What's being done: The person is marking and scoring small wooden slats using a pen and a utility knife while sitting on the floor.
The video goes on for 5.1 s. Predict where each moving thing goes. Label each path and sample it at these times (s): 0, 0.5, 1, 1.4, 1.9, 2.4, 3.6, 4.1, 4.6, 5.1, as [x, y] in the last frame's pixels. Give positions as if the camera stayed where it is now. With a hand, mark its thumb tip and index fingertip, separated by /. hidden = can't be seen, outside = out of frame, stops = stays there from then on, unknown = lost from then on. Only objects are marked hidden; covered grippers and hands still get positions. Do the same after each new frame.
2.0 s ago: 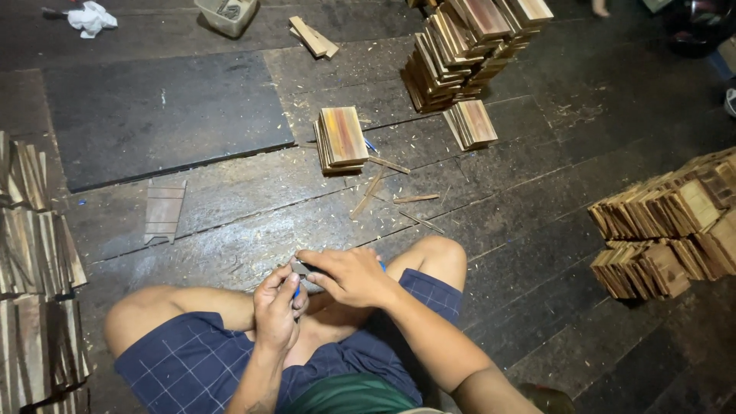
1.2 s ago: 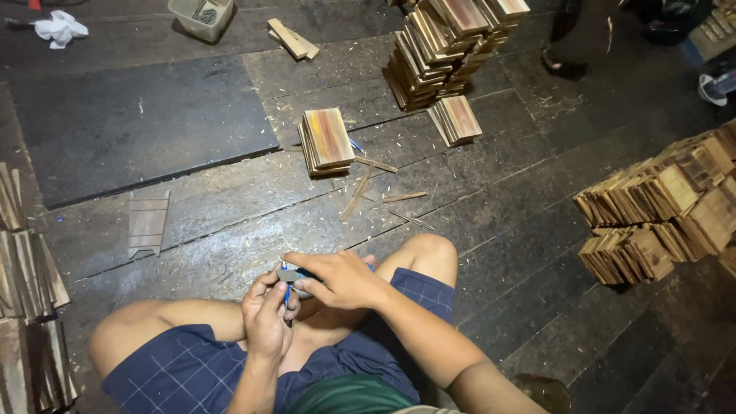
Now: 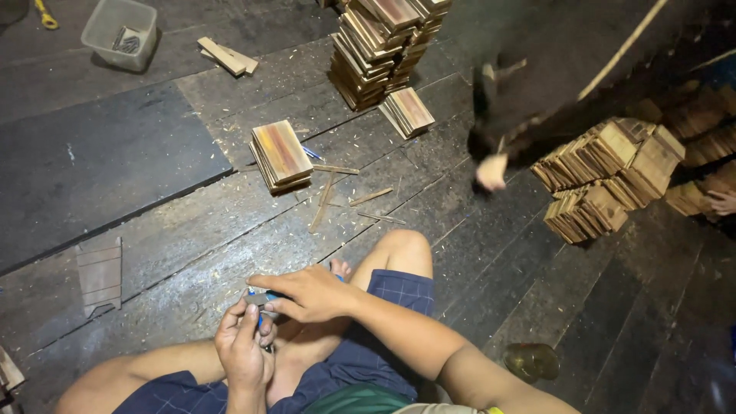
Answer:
blue pencil: [260, 321] [258, 320] [257, 325] [257, 321] [252, 324] [253, 321] [251, 310] [250, 306] stops
blue utility knife: [287, 296] [290, 292] [289, 294] [286, 297] [285, 296] [286, 295] [273, 298] [269, 296] [278, 287] [271, 297]
left hand: [254, 310]/[249, 304] [253, 310]/[248, 310] [251, 310]/[247, 311] [252, 314]/[246, 300] [251, 314]/[244, 304] [250, 310]/[245, 307] [254, 307]/[247, 296] [251, 298]/[244, 295] [252, 300]/[248, 289] [257, 304]/[250, 288]
right hand: [268, 305]/[250, 281] [268, 301]/[248, 283] [265, 302]/[245, 287] [266, 309]/[245, 285] [265, 305]/[244, 285] [265, 304]/[245, 286] [260, 308]/[234, 288] [259, 304]/[239, 286] [269, 291]/[248, 275] [262, 310]/[238, 285]

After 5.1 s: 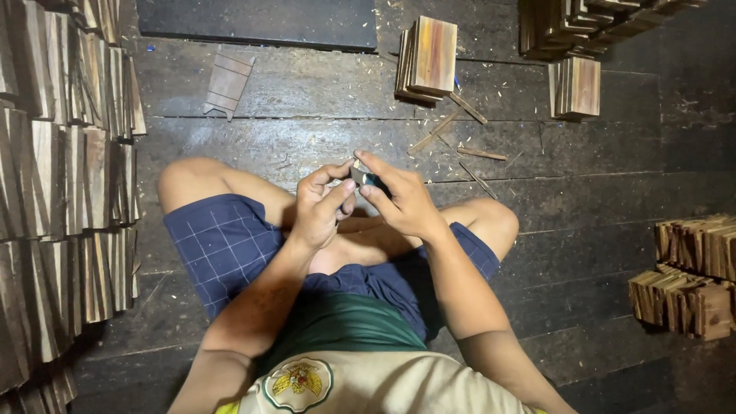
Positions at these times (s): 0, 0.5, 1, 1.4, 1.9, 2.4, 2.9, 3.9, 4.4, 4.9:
blue pencil: [348, 179] [348, 182] [347, 182] [350, 180] [349, 178] [345, 174] [329, 169] [346, 165] [352, 165] [359, 165]
blue utility knife: [376, 183] [375, 184] [379, 184] [375, 186] [371, 181] [372, 173] [362, 168] [375, 166] [371, 161] [381, 176]
left hand: [352, 182]/[353, 164] [351, 181]/[353, 171] [347, 176]/[350, 167] [353, 185]/[354, 168] [359, 175]/[357, 169] [346, 166]/[350, 153] [341, 169]/[345, 168] [360, 170]/[359, 156] [354, 161]/[354, 153] [362, 173]/[364, 155]
right hand: [362, 189]/[355, 154] [362, 187]/[354, 156] [366, 186]/[359, 153] [360, 190]/[353, 152] [363, 183]/[354, 158] [360, 177]/[354, 138] [354, 174]/[345, 139] [366, 173]/[359, 140] [366, 169]/[360, 139] [370, 180]/[365, 145]

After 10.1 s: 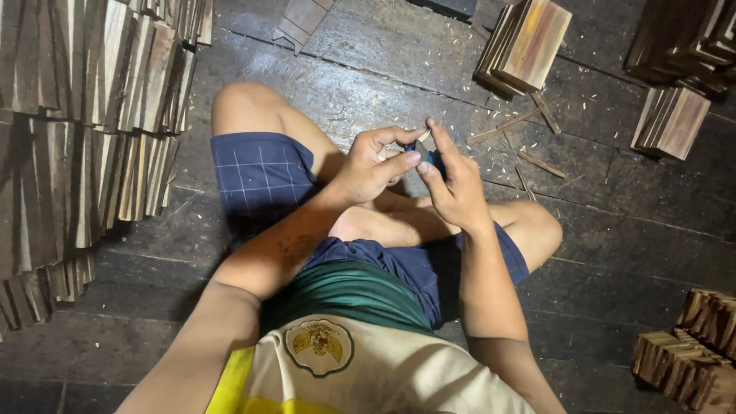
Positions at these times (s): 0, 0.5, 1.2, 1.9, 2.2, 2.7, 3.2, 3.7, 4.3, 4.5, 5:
blue utility knife: [437, 163] [436, 160] [436, 160] [435, 161] [437, 161] [435, 158] [436, 162] [437, 159] [444, 150] [445, 150] [435, 160]
right hand: [423, 163]/[429, 119] [423, 158]/[426, 121] [425, 153]/[421, 125] [424, 162]/[429, 120] [425, 161]/[427, 124] [426, 156]/[421, 126] [425, 164]/[429, 122] [425, 159]/[424, 125] [438, 147]/[435, 115] [436, 154]/[439, 115] [423, 163]/[428, 119]

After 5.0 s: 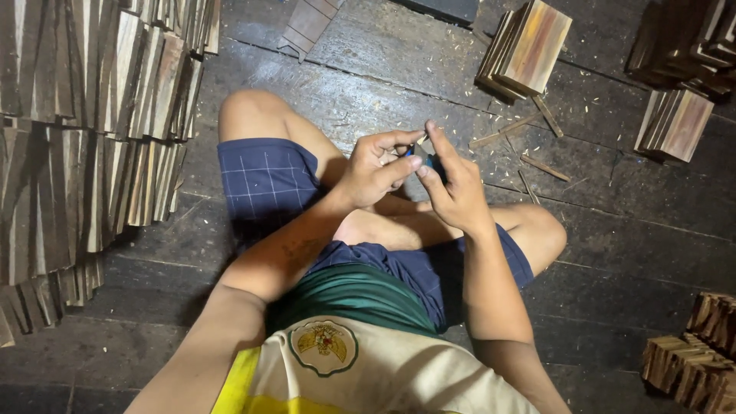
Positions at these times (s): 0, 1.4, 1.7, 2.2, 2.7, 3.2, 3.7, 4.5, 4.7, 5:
blue pencil: [411, 151] [412, 154] [412, 152] [413, 155] [411, 153] [369, 158] [341, 139] [326, 126] stops
blue utility knife: [436, 164] [437, 169] [438, 167] [442, 163] [438, 165] [448, 140] [438, 74] outside stops
left hand: [416, 161]/[421, 136] [417, 164]/[422, 142] [417, 161]/[421, 140] [419, 162]/[422, 142] [418, 163]/[420, 141] [382, 128]/[390, 119] [347, 112]/[351, 111] [335, 93]/[333, 90] stops
right hand: [424, 168]/[428, 124] [423, 173]/[424, 123] [424, 170]/[424, 130] [432, 164]/[430, 129] [425, 167]/[423, 131] [432, 143]/[447, 104] [426, 67]/[441, 32] [511, 45]/[556, 24] [509, 52]/[548, 38] [496, 65]/[535, 49]

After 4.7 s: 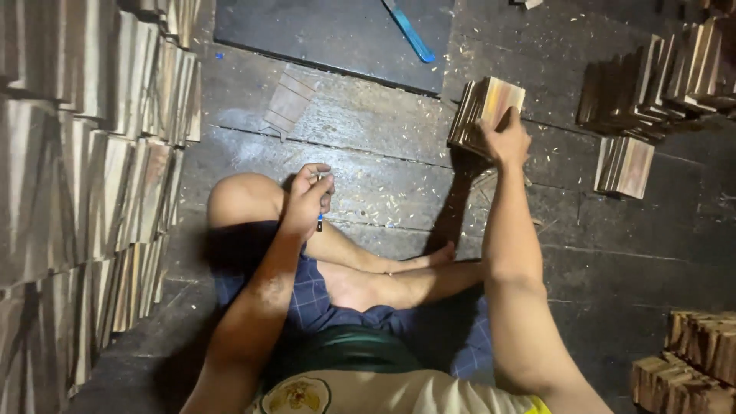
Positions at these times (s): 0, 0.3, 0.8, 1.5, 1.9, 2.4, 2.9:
blue pencil: [321, 207] [317, 205] [321, 206] [361, 183] [391, 193] [411, 192] [420, 195]
wooden slat with yellow and red grain: [501, 106] [495, 109] [376, 111] stops
grey notched template with lines: [291, 100] [291, 100] [291, 100] [291, 100] [291, 100] [291, 100] [369, 105]
left hand: [328, 175]/[326, 168] [325, 175]/[321, 167] [327, 175]/[325, 167] [351, 161]/[350, 147] [373, 179]/[369, 166] [311, 124]/[278, 93] [385, 131]/[356, 104]
right hand: [477, 118]/[510, 103] [468, 133]/[501, 116] [354, 132]/[384, 115] [366, 205]/[368, 190] [397, 189]/[388, 182] [399, 184]/[394, 178] [406, 183]/[405, 179]

